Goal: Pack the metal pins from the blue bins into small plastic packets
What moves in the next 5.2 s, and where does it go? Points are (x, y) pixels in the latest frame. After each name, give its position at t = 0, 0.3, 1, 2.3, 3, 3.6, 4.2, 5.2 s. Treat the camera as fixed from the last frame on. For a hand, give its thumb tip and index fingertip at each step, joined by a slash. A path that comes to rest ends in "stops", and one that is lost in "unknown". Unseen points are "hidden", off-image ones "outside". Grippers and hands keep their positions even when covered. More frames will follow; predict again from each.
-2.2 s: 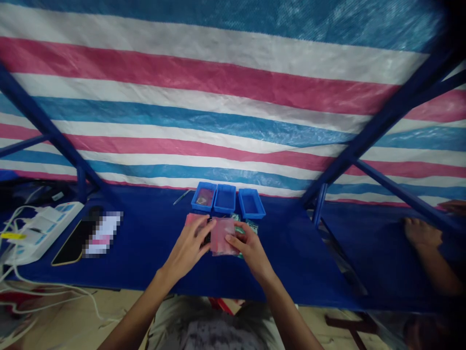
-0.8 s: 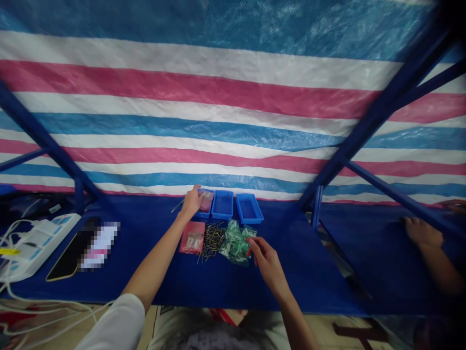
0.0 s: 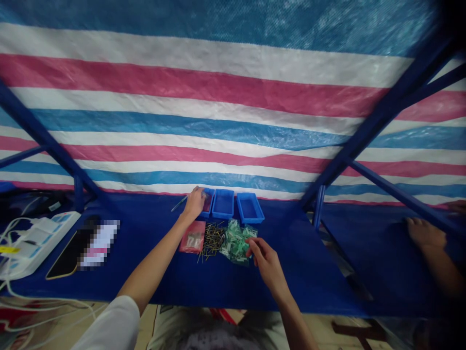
pink plastic packet: (194, 237) (194, 237) (190, 240) (208, 258) (210, 256) (210, 248) (210, 240) (213, 255)
left hand: (203, 194)/(205, 188) (205, 199)/(209, 198) (192, 256)/(197, 243) (205, 246)/(205, 238) (209, 255)/(207, 261) (210, 247)/(209, 249) (208, 240)/(208, 237) (204, 250)/(212, 243)
right hand: (251, 240)/(245, 241) (252, 239)/(246, 240) (224, 249)/(220, 242) (217, 246)/(219, 239) (228, 241)/(222, 244) (226, 240)/(224, 241) (224, 231)/(224, 229) (224, 241)/(226, 234)

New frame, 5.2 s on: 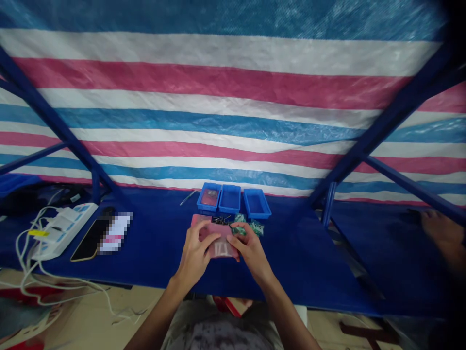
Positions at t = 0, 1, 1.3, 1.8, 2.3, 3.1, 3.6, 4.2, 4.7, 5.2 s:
pink plastic packet: (221, 241) (226, 250) (225, 260) (227, 247) (225, 252) (228, 245) (230, 243) (215, 210) (207, 187) (211, 189)
left hand: (211, 241)/(220, 234) (216, 255)/(223, 252) (223, 250)/(225, 256) (214, 252)/(222, 240) (220, 241)/(221, 253) (219, 246)/(225, 237) (214, 242)/(217, 231) (209, 214)/(208, 211) (203, 189)/(202, 182) (208, 190)/(207, 186)
right hand: (231, 232)/(233, 226) (230, 243)/(227, 250) (236, 250)/(229, 237) (229, 248)/(225, 245) (233, 251)/(225, 241) (229, 237)/(231, 250) (232, 238)/(235, 247) (236, 231)/(237, 227) (260, 241)/(261, 236) (259, 242)/(259, 237)

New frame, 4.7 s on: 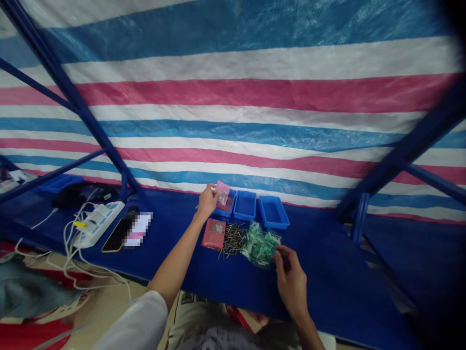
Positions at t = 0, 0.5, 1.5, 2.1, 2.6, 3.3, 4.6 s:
pink plastic packet: (222, 193) (227, 196) (228, 203) stops
pink plastic packet: (214, 233) (214, 233) (214, 233) (214, 233) (210, 231) (210, 229) (233, 245)
left hand: (219, 195)/(217, 188) (223, 196)/(222, 192) (226, 202)/(226, 204) (221, 237)/(223, 231) (218, 250)/(221, 239) (204, 225)/(208, 225) (222, 250)/(230, 241)
right hand: (277, 254)/(278, 249) (276, 255)/(276, 249) (274, 255)/(274, 251) (273, 255)/(273, 252) (273, 254)/(273, 251) (249, 249)/(248, 239) (244, 245)/(243, 234)

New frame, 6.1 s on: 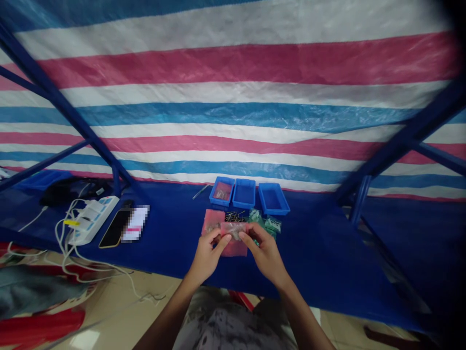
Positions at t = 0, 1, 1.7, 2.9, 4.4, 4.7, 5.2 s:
pink plastic packet: (234, 238) (233, 236) (230, 241) (228, 246) (237, 237) (235, 236) (240, 237)
left hand: (229, 235)/(225, 245) (231, 234)/(230, 236) (229, 236)/(227, 239) (227, 243)/(226, 245) (235, 230)/(235, 237) (230, 226)/(231, 227) (220, 235)/(224, 220)
right hand: (241, 233)/(240, 235) (242, 233)/(242, 237) (237, 236)/(237, 239) (232, 239)/(233, 237) (246, 234)/(246, 236) (246, 234)/(244, 221) (244, 239)/(239, 240)

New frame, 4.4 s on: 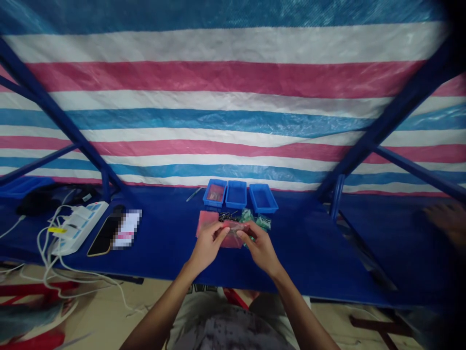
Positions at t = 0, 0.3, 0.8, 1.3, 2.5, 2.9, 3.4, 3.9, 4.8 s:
pink plastic packet: (231, 234) (229, 233) (234, 233) (227, 239) (213, 183) (217, 189) (217, 192) stops
left hand: (229, 228)/(229, 234) (224, 224)/(225, 225) (214, 234)/(218, 219) (227, 234)/(221, 247) (213, 183)/(211, 182) (217, 187)/(216, 187) (214, 189)/(216, 186) (216, 202)/(220, 197) (209, 223)/(201, 218)
right hand: (239, 231)/(239, 233) (239, 230)/(237, 218) (238, 234)/(233, 237) (243, 241)/(243, 220) (266, 222)/(261, 224) (291, 238)/(287, 237) (285, 240)/(282, 238) (284, 241)/(280, 239) (280, 242)/(278, 240)

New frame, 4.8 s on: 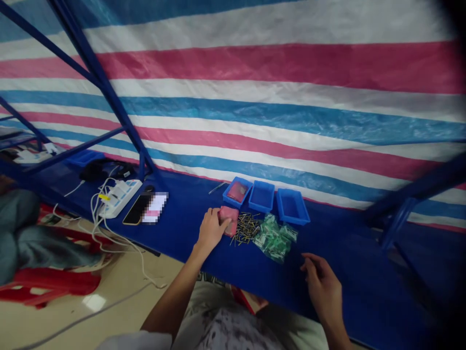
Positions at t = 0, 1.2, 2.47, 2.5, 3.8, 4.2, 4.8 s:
pink plastic packet: (229, 221) (249, 224) (250, 233) (250, 234) (279, 212) (281, 209) (259, 233)
small blue bin: (292, 206) (292, 206) (292, 206) (292, 206) (292, 197) (286, 193) (290, 204)
left hand: (228, 220)/(221, 213) (242, 239)/(240, 240) (242, 230)/(240, 226) (241, 229)/(240, 223) (247, 204)/(255, 200) (251, 207)/(258, 198) (249, 230)/(257, 228)
right hand: (305, 259)/(303, 256) (258, 240)/(255, 239) (256, 231)/(254, 237) (257, 231)/(255, 238) (282, 203)/(286, 209) (285, 202)/(287, 208) (274, 228)/(267, 230)

